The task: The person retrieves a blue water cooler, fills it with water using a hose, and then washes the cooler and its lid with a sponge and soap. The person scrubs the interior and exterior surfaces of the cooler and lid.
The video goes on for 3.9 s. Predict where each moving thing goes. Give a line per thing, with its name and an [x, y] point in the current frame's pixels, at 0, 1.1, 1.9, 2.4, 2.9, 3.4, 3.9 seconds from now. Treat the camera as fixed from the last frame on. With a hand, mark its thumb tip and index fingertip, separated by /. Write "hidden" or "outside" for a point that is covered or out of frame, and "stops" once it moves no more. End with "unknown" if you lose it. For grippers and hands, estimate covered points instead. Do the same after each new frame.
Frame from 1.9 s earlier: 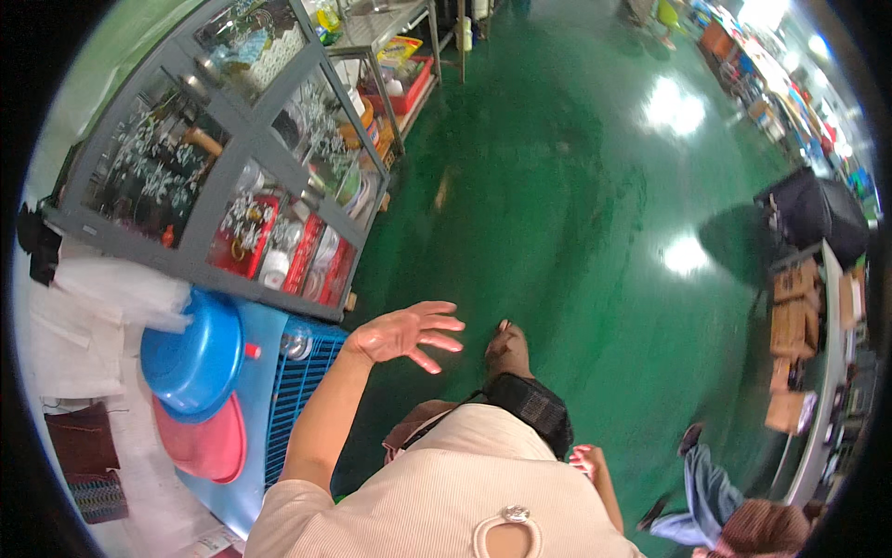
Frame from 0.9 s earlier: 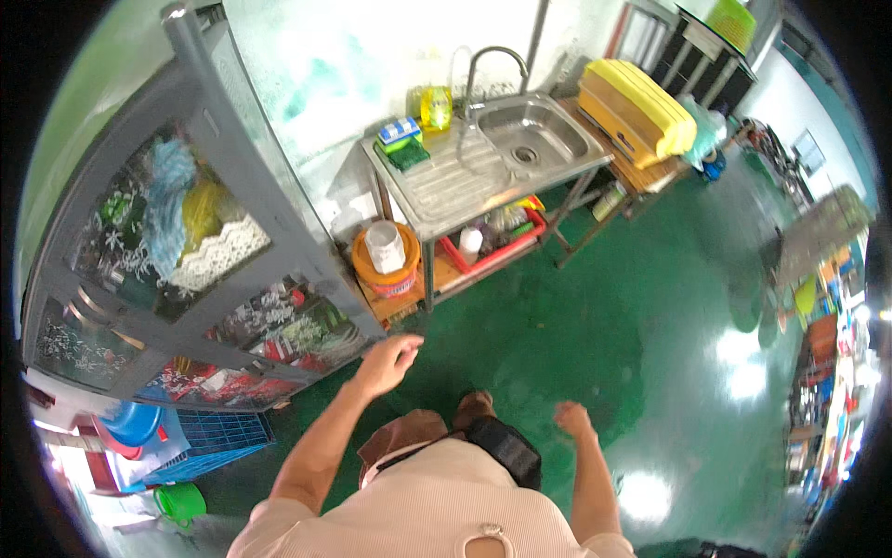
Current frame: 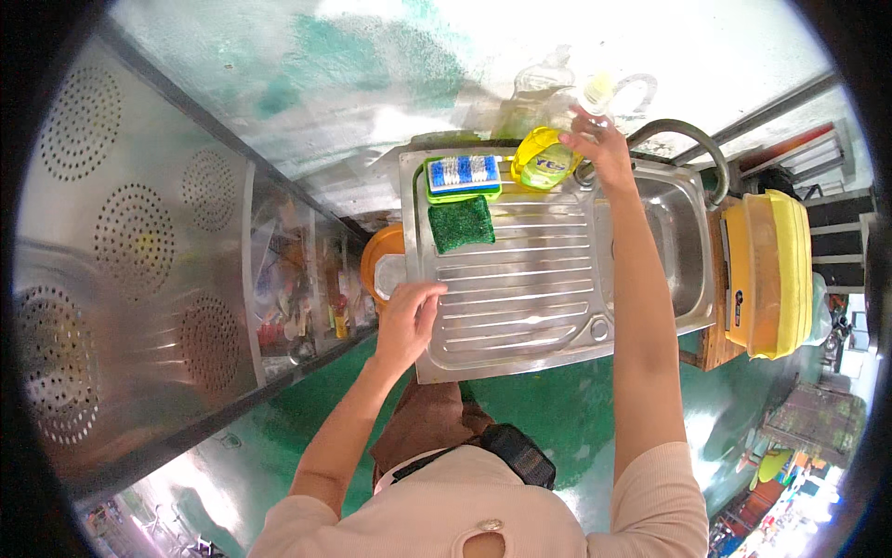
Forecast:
green scouring sponge: [461, 223] [606, 298] [603, 301] [606, 310] [551, 313] [410, 332] [406, 422]
yellow dish soap bottle: [555, 145] [683, 370] [713, 367] [708, 365] [666, 307] [569, 130] [547, 131]
left hand: [435, 301]/[442, 290] [598, 282]/[604, 270] [594, 284]/[608, 276] [600, 309]/[610, 284] [539, 307]/[550, 284] [392, 334]/[406, 312] [388, 430]/[389, 407]
right hand: [563, 137]/[583, 111] [672, 374]/[677, 323] [691, 373]/[689, 308] [687, 377]/[682, 315] [663, 309]/[664, 250] [574, 135]/[576, 105] [559, 129]/[557, 94]

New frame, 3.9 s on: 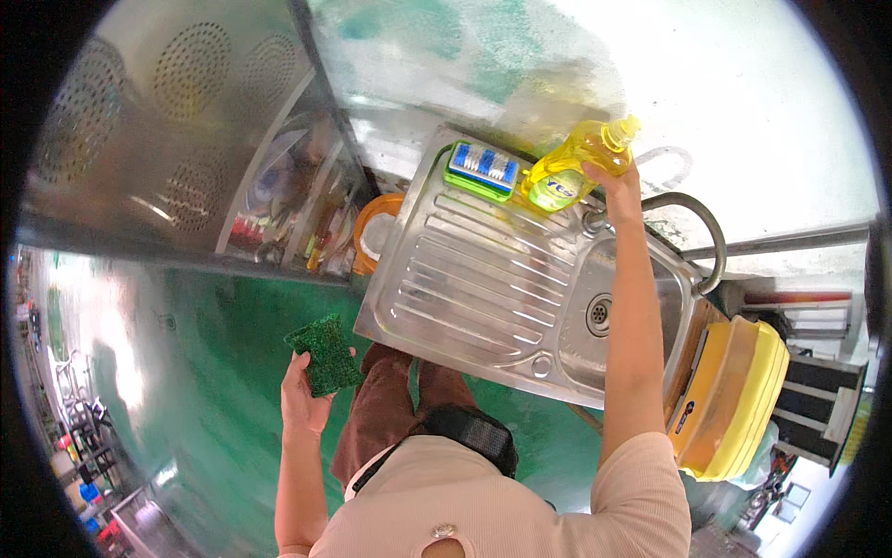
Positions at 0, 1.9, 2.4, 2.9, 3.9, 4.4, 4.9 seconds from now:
green scouring sponge: [325, 354] [92, 413] [52, 324] [42, 306] hidden [50, 169] [69, 116]
left hand: [305, 353]/[317, 335] [93, 418]/[93, 411] [51, 330]/[52, 323] [42, 311]/[42, 307] unknown
right hand: [587, 164]/[600, 136] [96, 279]/[97, 278] [108, 246]/[109, 246] [61, 253]/[63, 252] [55, 195]/[57, 193] [65, 149]/[67, 147] [84, 136]/[83, 138]

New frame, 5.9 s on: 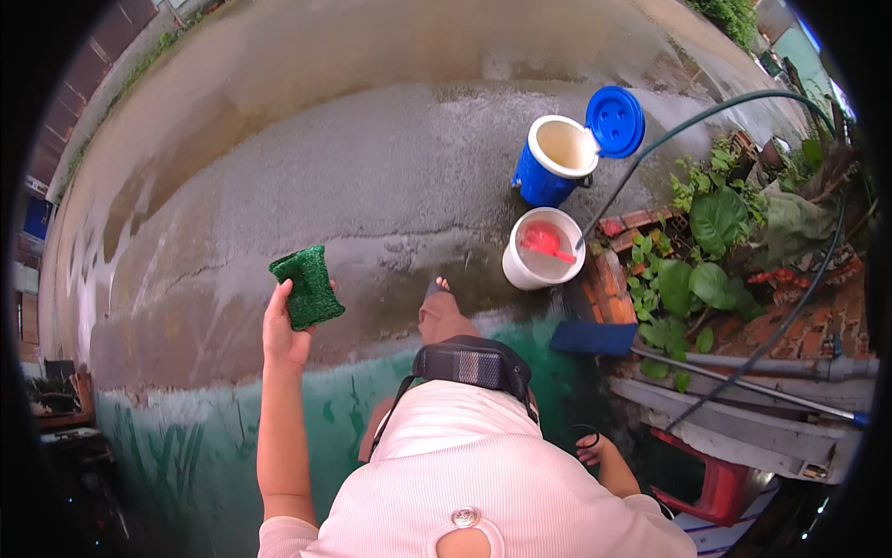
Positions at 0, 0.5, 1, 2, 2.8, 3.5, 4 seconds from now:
green scouring sponge: [307, 286] [366, 118] [418, 52] [476, 88] [540, 126] [581, 155] [540, 207]
left hand: [288, 287]/[305, 274] [359, 108]/[371, 110] [417, 43]/[422, 51] [476, 79]/[479, 88] [541, 115]/[546, 124] [562, 161]/[563, 163] [565, 171]/[557, 168]
right hand: [579, 442]/[576, 444] [503, 196]/[503, 196] [448, 192]/[450, 196] [410, 132]/[412, 135] [553, 133]/[549, 135] [582, 155]/[588, 160] [545, 207]/[548, 216]

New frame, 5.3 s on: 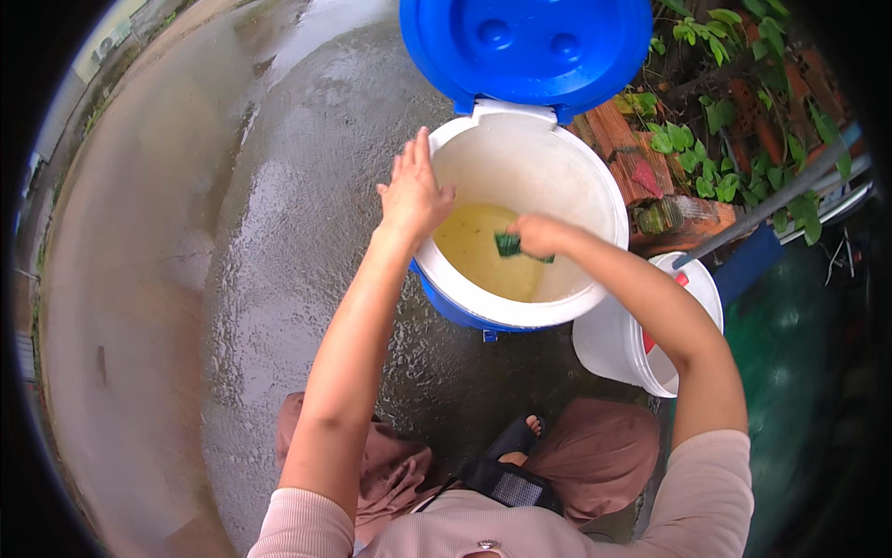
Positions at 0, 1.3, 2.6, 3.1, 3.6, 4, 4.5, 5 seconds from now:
green scouring sponge: [513, 246] [587, 228] [604, 190] [599, 175] [571, 148] [560, 122] [483, 134] [470, 157]
blue water cooler with hinged lid: [513, 223] [506, 226] [518, 230] [522, 227] [527, 230] stops
left hand: [441, 185]/[424, 137] [419, 187]/[419, 139] [419, 187]/[422, 143] [425, 185]/[426, 141] [431, 185]/[431, 139] [448, 197]/[420, 152] [473, 99]/[447, 92] [470, 98]/[444, 91]
right hand: [531, 250]/[513, 246] [587, 246]/[582, 232] [597, 204]/[622, 175] [599, 191]/[619, 172] [574, 158]/[598, 142] [560, 128]/[574, 117] [491, 133]/[495, 125] [474, 152]/[478, 150]

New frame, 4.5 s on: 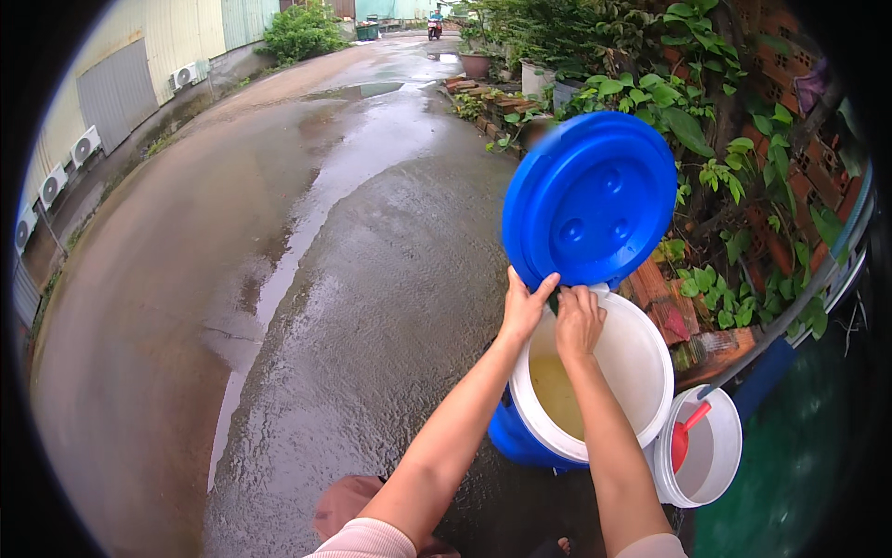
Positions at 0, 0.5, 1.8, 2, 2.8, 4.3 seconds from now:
green scouring sponge: [555, 300] [543, 319] [525, 325] [546, 437] [529, 383] [593, 457]
right hand: [561, 300]/[564, 293] [547, 315]/[549, 314] [507, 339]/[542, 334] [529, 440]/[558, 414] [530, 399]/[531, 390] [594, 468]/[585, 424]

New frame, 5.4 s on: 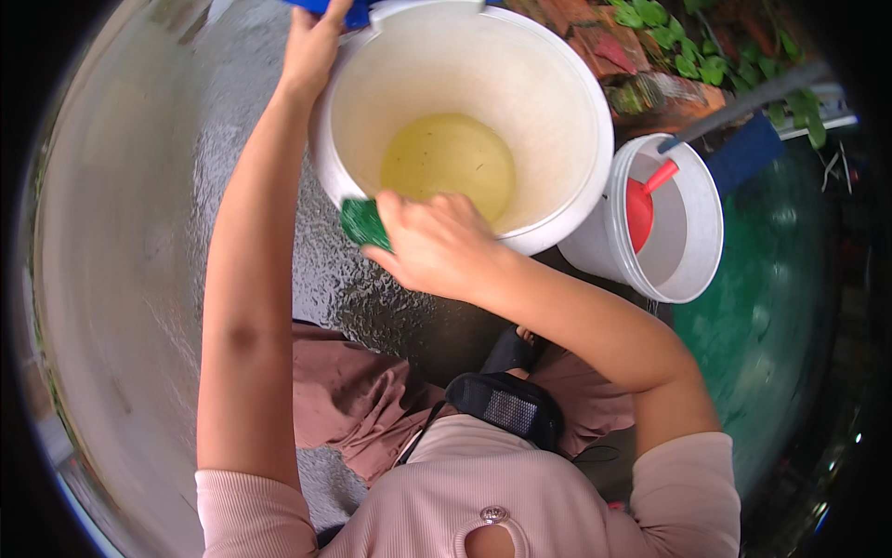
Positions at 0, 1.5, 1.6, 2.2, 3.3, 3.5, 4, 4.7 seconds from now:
green scouring sponge: [365, 223] [601, 15] outside hidden outside outside hidden outside
blue water cooler with hinged lid: [463, 128] [496, 136] [493, 136] [460, 111] [442, 97] [449, 106] [457, 105] [446, 101]
right hand: [376, 254]/[405, 220] [599, 4]/outside outside unknown

